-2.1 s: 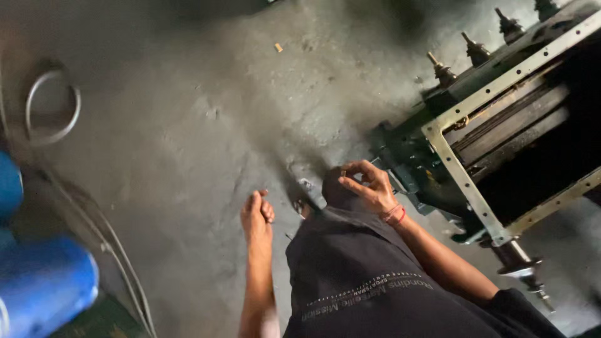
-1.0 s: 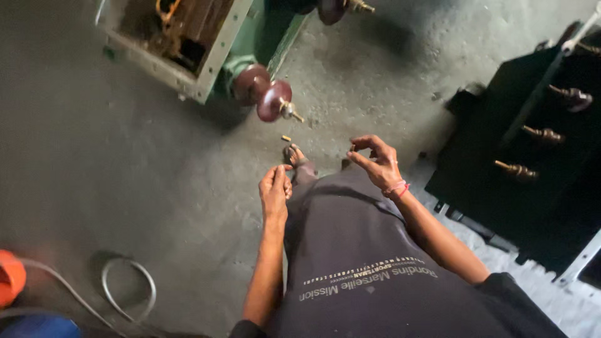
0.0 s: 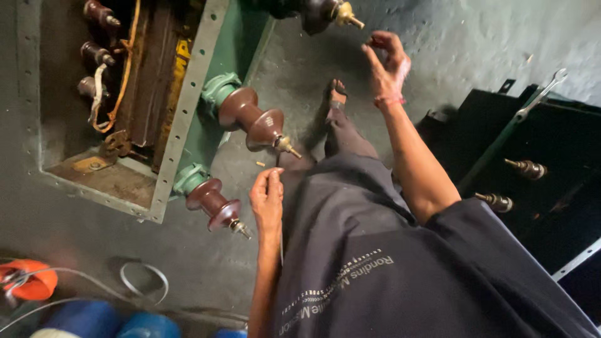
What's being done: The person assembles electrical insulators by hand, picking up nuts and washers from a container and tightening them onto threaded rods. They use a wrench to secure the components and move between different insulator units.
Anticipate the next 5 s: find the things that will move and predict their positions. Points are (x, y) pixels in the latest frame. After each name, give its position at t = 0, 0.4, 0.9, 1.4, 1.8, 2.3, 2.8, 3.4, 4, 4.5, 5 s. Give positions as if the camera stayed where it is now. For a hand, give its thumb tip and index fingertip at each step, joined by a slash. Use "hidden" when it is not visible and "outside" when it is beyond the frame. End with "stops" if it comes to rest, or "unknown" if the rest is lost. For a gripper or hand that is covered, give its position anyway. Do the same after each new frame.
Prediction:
small brass hex nut: (367, 41) (365, 22) (361, 22) (361, 19) (354, 28) (356, 31) (337, 50) hidden hidden hidden hidden
brass hex nut: hidden hidden hidden hidden hidden hidden hidden (279, 191) (303, 172) (299, 161) (300, 157)
thin small stick: hidden hidden hidden (276, 145) (258, 164) hidden hidden hidden hidden hidden hidden
left hand: (275, 176)/(282, 175) (267, 164)/(274, 163) (279, 154)/(286, 153) (282, 155)/(290, 154) (282, 157)/(288, 155) (268, 162)/(281, 153) (288, 171)/(279, 143) (280, 191)/(285, 187) (271, 188)/(272, 181) (284, 170)/(288, 155) (287, 171)/(288, 155)
right hand: (364, 48)/(373, 37) (356, 37)/(365, 26) (361, 29)/(363, 44) (348, 46)/(359, 35) (364, 20)/(352, 39) (359, 29)/(357, 56) (290, 178)/(282, 167) (275, 203)/(278, 194) (298, 176)/(305, 168) (297, 165)/(304, 159) (303, 158)/(305, 164)

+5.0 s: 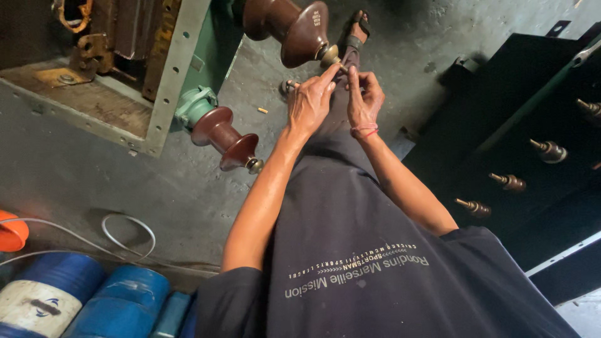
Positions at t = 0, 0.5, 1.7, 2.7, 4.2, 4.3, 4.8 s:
brass hex nut: (347, 70) hidden (347, 72) (348, 74) (345, 71) (344, 72) (342, 113)
left hand: (332, 84)/(337, 61) (347, 81)/(347, 71) (335, 80)/(334, 79) (337, 66)/(342, 76) (338, 70)/(341, 80) (338, 72)/(343, 78) (343, 119)/(343, 101)
right hand: (351, 70)/(350, 81) (358, 60)/(341, 76) (354, 70)/(349, 81) (344, 80)/(354, 70) (355, 64)/(346, 89) (355, 66)/(340, 89) (354, 103)/(325, 117)

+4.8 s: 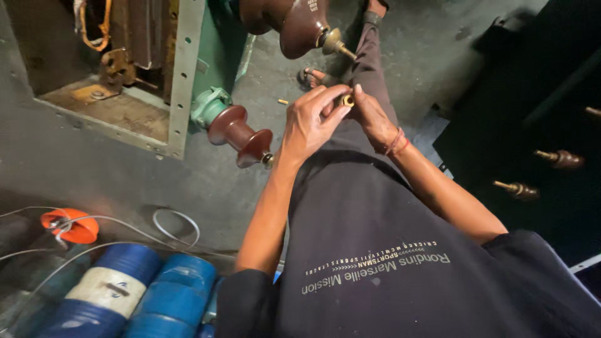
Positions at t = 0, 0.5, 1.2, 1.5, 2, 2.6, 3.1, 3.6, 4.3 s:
brass hex nut: (347, 100) (323, 104) (320, 109) (322, 108) (310, 110) (312, 107) (317, 111) (289, 97) (199, 163)
left hand: (346, 108)/(345, 89) (318, 103)/(325, 105) (306, 105)/(314, 116) (310, 106)/(316, 117) (303, 115)/(305, 112) (299, 111)/(309, 112) (305, 112)/(315, 115) (281, 117)/(281, 111) (211, 183)/(166, 170)
right hand: (360, 88)/(332, 105) (340, 103)/(327, 125) (322, 121)/(325, 105) (323, 121)/(331, 105) (309, 125)/(320, 105) (315, 120)/(318, 104) (316, 122)/(321, 108) (301, 103)/(299, 95) (224, 142)/(231, 157)

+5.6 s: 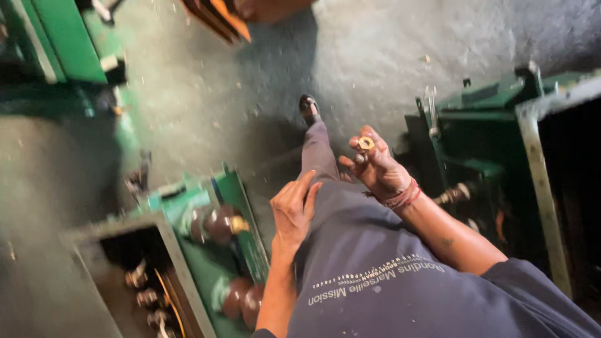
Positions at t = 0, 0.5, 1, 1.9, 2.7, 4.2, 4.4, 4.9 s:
brass hex nut: (366, 144) outside outside hidden hidden hidden hidden hidden
left hand: (317, 182)/(311, 172) outside outside outside outside outside outside outside
right hand: (376, 150)/(366, 131) outside outside unknown

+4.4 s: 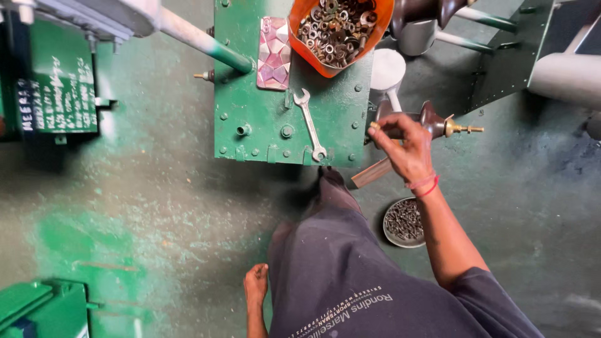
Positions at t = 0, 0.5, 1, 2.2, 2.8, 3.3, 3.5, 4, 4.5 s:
orange container of nuts and washers: (338, 30) (343, 37) (335, 55) (333, 49) stops
left hand: (268, 262)/(265, 262) (261, 239)/(259, 239) (266, 234)/(263, 234) (273, 236)/(271, 236) stops
right hand: (372, 133)/(380, 128) (336, 56)/(344, 36) (329, 105)/(336, 93) (349, 58)/(345, 53) (318, 89)/(326, 76) (332, 84)/(334, 72) (313, 87)/(311, 77) (314, 83)/(314, 78) (314, 83)/(317, 75)

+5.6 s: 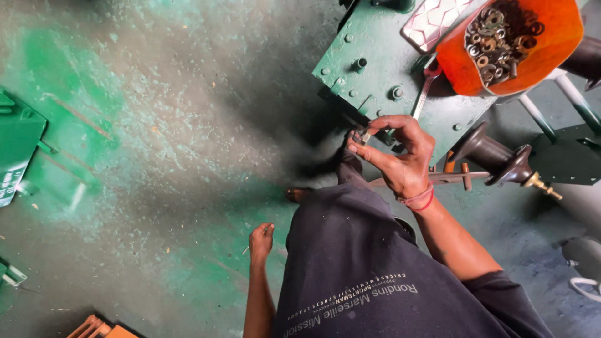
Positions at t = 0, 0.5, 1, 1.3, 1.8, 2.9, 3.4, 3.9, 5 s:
dull metal hex nut: (364, 136) (470, 116) (494, 56) hidden hidden hidden (171, 300) outside hidden
left hand: (274, 223)/(271, 222) (273, 217)/(271, 216) (283, 194)/(281, 193) (285, 203)/(281, 203) (287, 201)/(285, 201) (273, 243)/(271, 240) (200, 302)/(200, 297) outside outside
right hand: (353, 146)/(376, 125) (462, 120)/(480, 114) (483, 60)/(500, 56) (479, 33)/(488, 26) (470, 43)/(484, 33) (252, 211)/(254, 198) (170, 298)/(168, 299) outside outside

